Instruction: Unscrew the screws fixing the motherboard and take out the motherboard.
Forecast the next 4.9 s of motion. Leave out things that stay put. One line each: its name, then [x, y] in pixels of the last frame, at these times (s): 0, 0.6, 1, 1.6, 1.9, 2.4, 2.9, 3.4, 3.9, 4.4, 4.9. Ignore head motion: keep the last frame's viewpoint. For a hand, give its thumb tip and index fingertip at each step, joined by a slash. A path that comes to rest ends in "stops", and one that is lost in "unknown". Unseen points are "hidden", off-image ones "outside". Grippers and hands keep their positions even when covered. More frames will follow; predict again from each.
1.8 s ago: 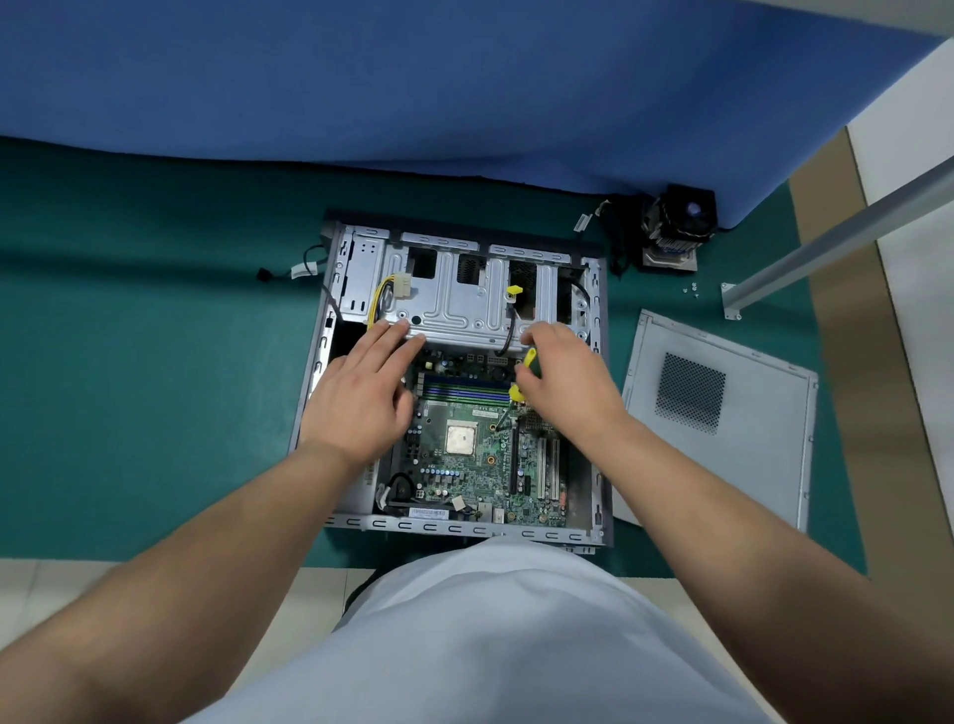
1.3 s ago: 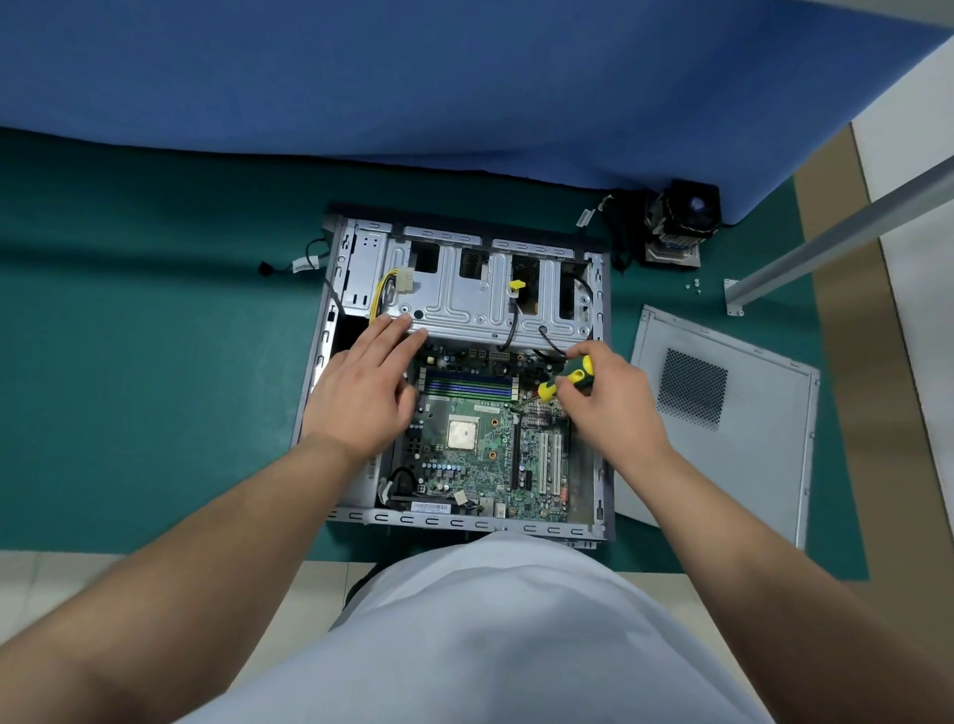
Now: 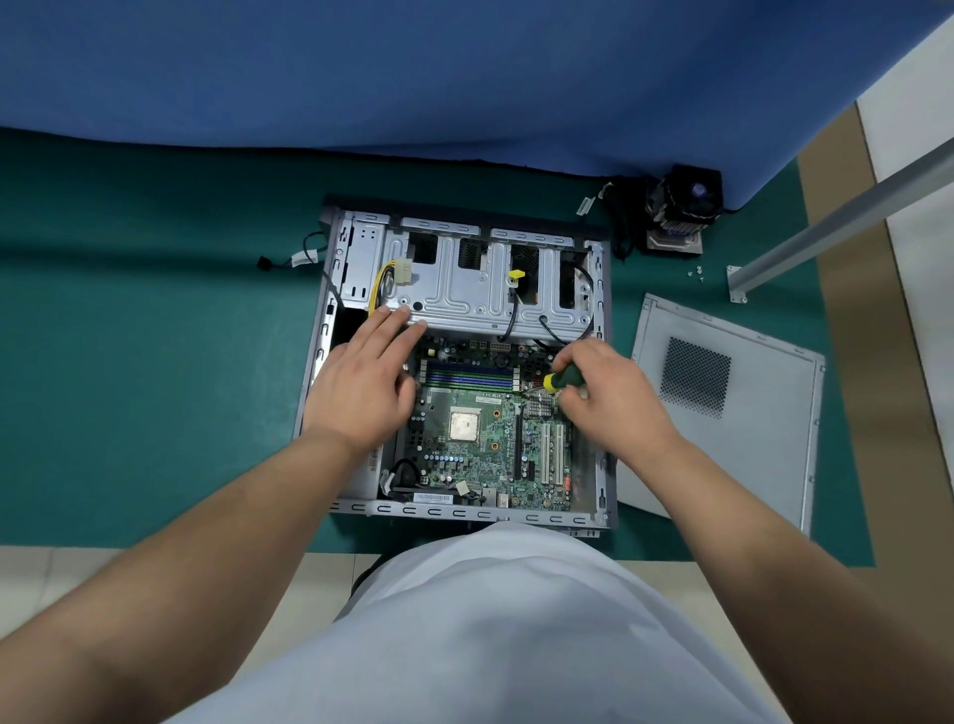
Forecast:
green and yellow screwdriver: [552, 382] [543, 375] [544, 377] [550, 380] [556, 381] [571, 381] [596, 379] [601, 380] [711, 328] [682, 320] [662, 321]
small silver screw: hidden hidden hidden hidden hidden hidden [523, 380] [520, 380] [563, 341] [632, 311] [629, 313]
left hand: [406, 373]/[417, 323] [403, 374]/[416, 322] [403, 375]/[415, 322] [403, 375]/[414, 324] [404, 372]/[414, 321] [411, 370]/[419, 323] [478, 394]/[487, 385] [504, 383]/[516, 376] [543, 335]/[545, 332] [625, 312]/[628, 321] [621, 310]/[641, 322]
right hand: [567, 390]/[556, 370] [547, 359]/[553, 345] [554, 379]/[543, 354] [574, 389]/[563, 386] [584, 388]/[572, 389] [600, 390]/[592, 386] [642, 390]/[647, 384] [642, 385]/[658, 359] [769, 288]/[764, 299] [639, 317]/[650, 313] [638, 310]/[642, 316]

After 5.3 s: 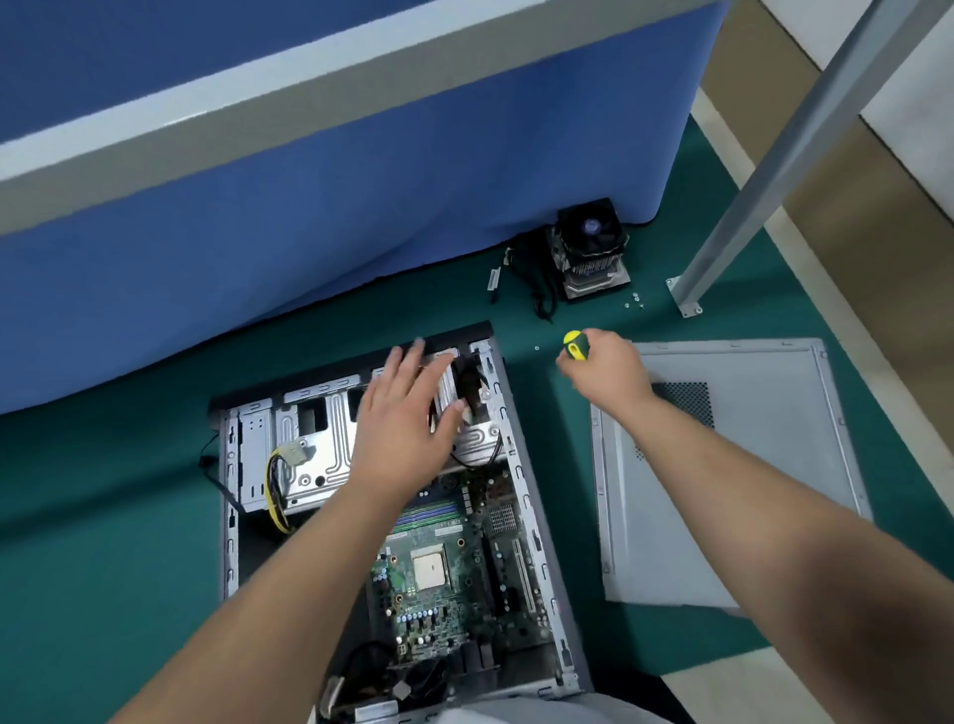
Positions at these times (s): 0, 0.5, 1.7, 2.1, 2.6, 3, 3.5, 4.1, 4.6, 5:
green and yellow screwdriver: [577, 348] [550, 334] [429, 594] [389, 637] [369, 662] [372, 664] [366, 664] [341, 695] [330, 697] [321, 698]
black cable with white connector: hidden hidden hidden [331, 699] [326, 621] [338, 602] [337, 604] [336, 610] [329, 597] [325, 601]
left hand: [453, 399]/[442, 353] [443, 412]/[428, 358] [341, 671]/[362, 655] outside/[329, 721] [317, 599]/[317, 593] [323, 570]/[321, 567] [321, 567]/[316, 566] [321, 567]/[317, 563] [312, 576]/[317, 562] [278, 626]/[284, 577]
right hand: [565, 358]/[578, 365] [546, 350]/[551, 342] [402, 538]/[416, 495] [382, 593]/[393, 554] [380, 632]/[377, 610] [381, 644]/[381, 618] [379, 652]/[376, 624] [351, 706]/[337, 676] [284, 703]/[330, 650] [289, 717]/[316, 665]

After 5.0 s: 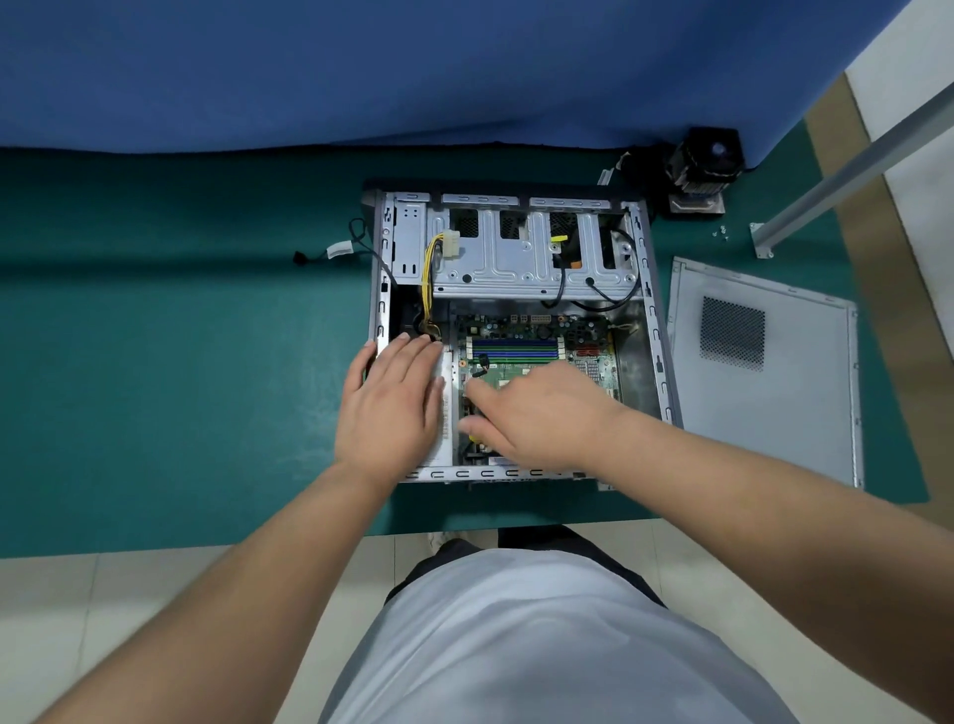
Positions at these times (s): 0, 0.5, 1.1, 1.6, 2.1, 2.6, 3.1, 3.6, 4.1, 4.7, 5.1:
green and yellow screwdriver: [482, 431] [476, 428] [479, 437] [482, 433] [480, 428] [482, 434] [493, 426] [492, 430] [498, 427] stops
left hand: [430, 380]/[431, 347] [425, 378]/[428, 345] [425, 376]/[428, 345] [432, 401]/[438, 361] [428, 425]/[435, 378] stops
right hand: [469, 430]/[483, 405] [474, 434]/[472, 390] [482, 432]/[487, 401] [491, 423]/[493, 398] [483, 412]/[496, 400] [490, 426]/[494, 399] [493, 403]/[511, 390] [503, 425]/[497, 411] [524, 431]/[507, 422] stops

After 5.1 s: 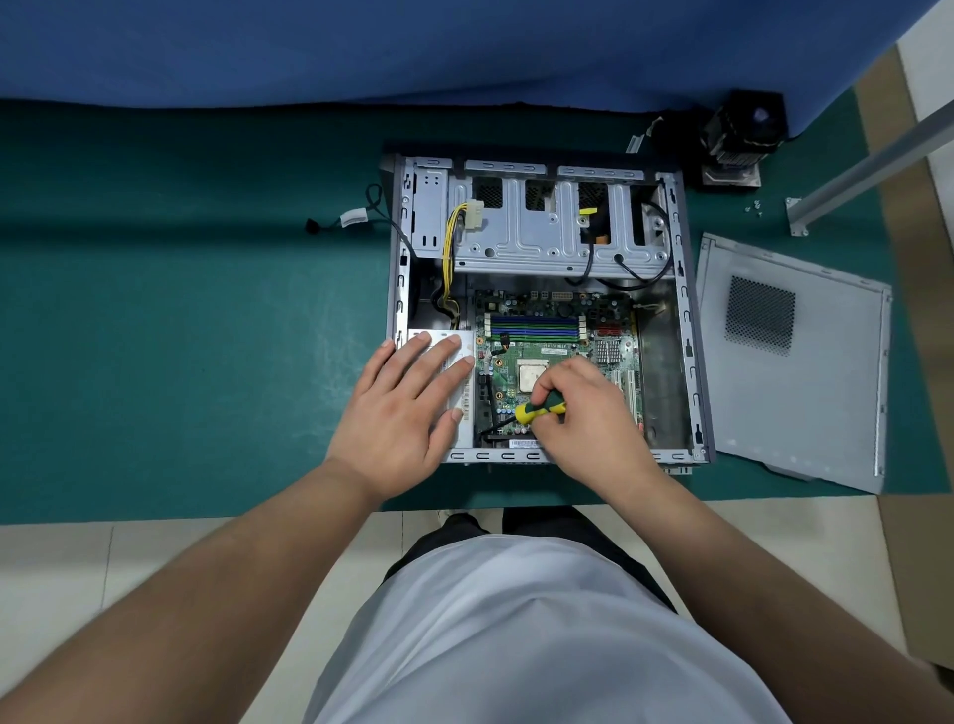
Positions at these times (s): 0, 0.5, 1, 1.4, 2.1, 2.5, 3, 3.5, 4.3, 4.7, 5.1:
green and yellow screwdriver: [525, 413] [526, 411] [534, 406] [616, 377] [691, 357] [853, 307] [707, 312] [751, 254] [684, 205] [756, 227] [743, 253]
small silver screw: hidden hidden [480, 426] [517, 387] [547, 353] [577, 330] hidden hidden hidden [681, 222] [681, 222]
left hand: [449, 401]/[458, 357] [450, 404]/[459, 357] [452, 405]/[460, 361] [500, 366]/[518, 357] [552, 373]/[579, 354] [597, 327]/[623, 323] [679, 291]/[710, 283] [667, 223]/[680, 213] [595, 216]/[598, 167] [612, 211]/[605, 169] [721, 316]/[726, 306]
right hand: [548, 416]/[535, 407] [546, 417]/[537, 407] [558, 409]/[551, 399] [659, 371]/[661, 362] [771, 333]/[790, 305] [848, 250]/[836, 270] [683, 320]/[688, 291] [722, 249]/[740, 261] [683, 226]/[682, 221] [762, 173]/[760, 179] [773, 186]/[754, 188]

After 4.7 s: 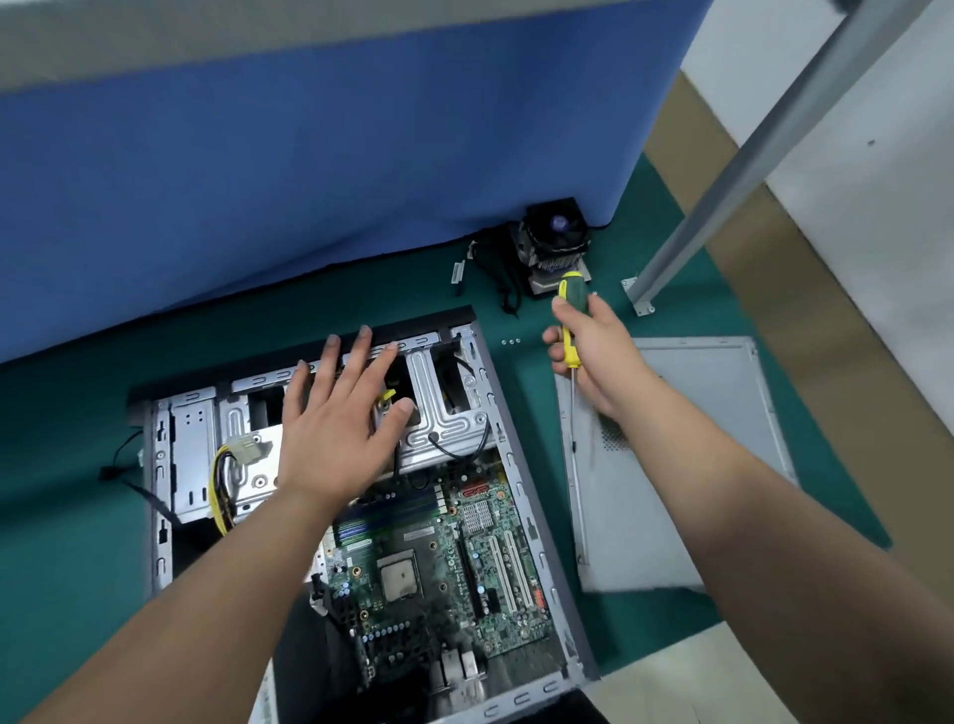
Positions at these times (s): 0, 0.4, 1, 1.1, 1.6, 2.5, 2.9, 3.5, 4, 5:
green and yellow screwdriver: [571, 355] [519, 449] [467, 546] [488, 554] [498, 643] [498, 637] [490, 660] [493, 691] [516, 673] [489, 691]
left hand: [403, 395]/[390, 345] [518, 533]/[527, 509] [421, 575]/[421, 543] [380, 565]/[382, 515] [316, 562]/[315, 488] [315, 569]/[313, 490] stops
right hand: [554, 302]/[557, 307] [518, 375]/[505, 374] [487, 498]/[502, 467] [497, 514]/[506, 475] [499, 624]/[497, 568] [501, 621]/[504, 565] [496, 656]/[489, 614] [501, 692]/[514, 660] [493, 686]/[488, 630] [496, 708]/[471, 652]

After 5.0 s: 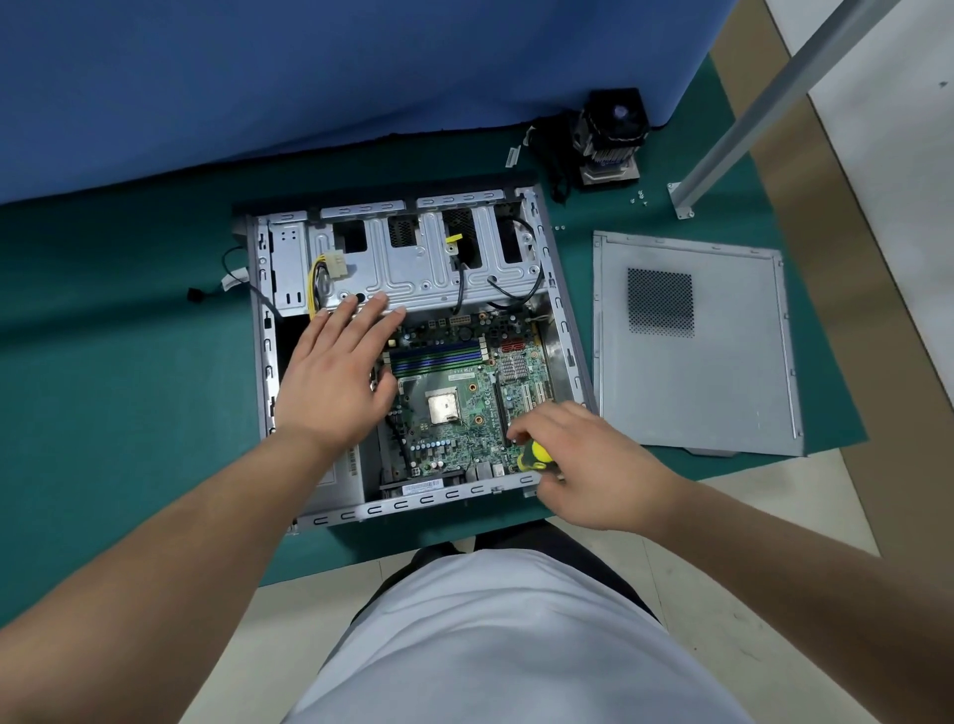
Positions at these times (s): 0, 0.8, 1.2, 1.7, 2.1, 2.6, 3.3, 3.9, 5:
green and yellow screwdriver: [528, 460] [522, 453] [530, 447] [530, 450] [540, 444] [551, 443] [572, 373] [599, 348] [631, 300]
small silver screw: hidden hidden hidden hidden hidden [514, 466] [480, 387] [499, 357] [571, 264]
left hand: [386, 366]/[392, 306] [385, 365]/[392, 306] [385, 365]/[392, 306] [385, 366]/[391, 306] [384, 366]/[390, 307] [387, 365]/[394, 306] [464, 370]/[477, 377] [485, 365]/[496, 356] [575, 267]/[569, 257]
right hand: [533, 468]/[515, 435] [534, 456]/[516, 429] [538, 452]/[514, 429] [542, 453]/[513, 421] [555, 442]/[532, 408] [571, 437]/[550, 404] [623, 369]/[624, 343] [640, 317]/[636, 315] [574, 273]/[578, 268]

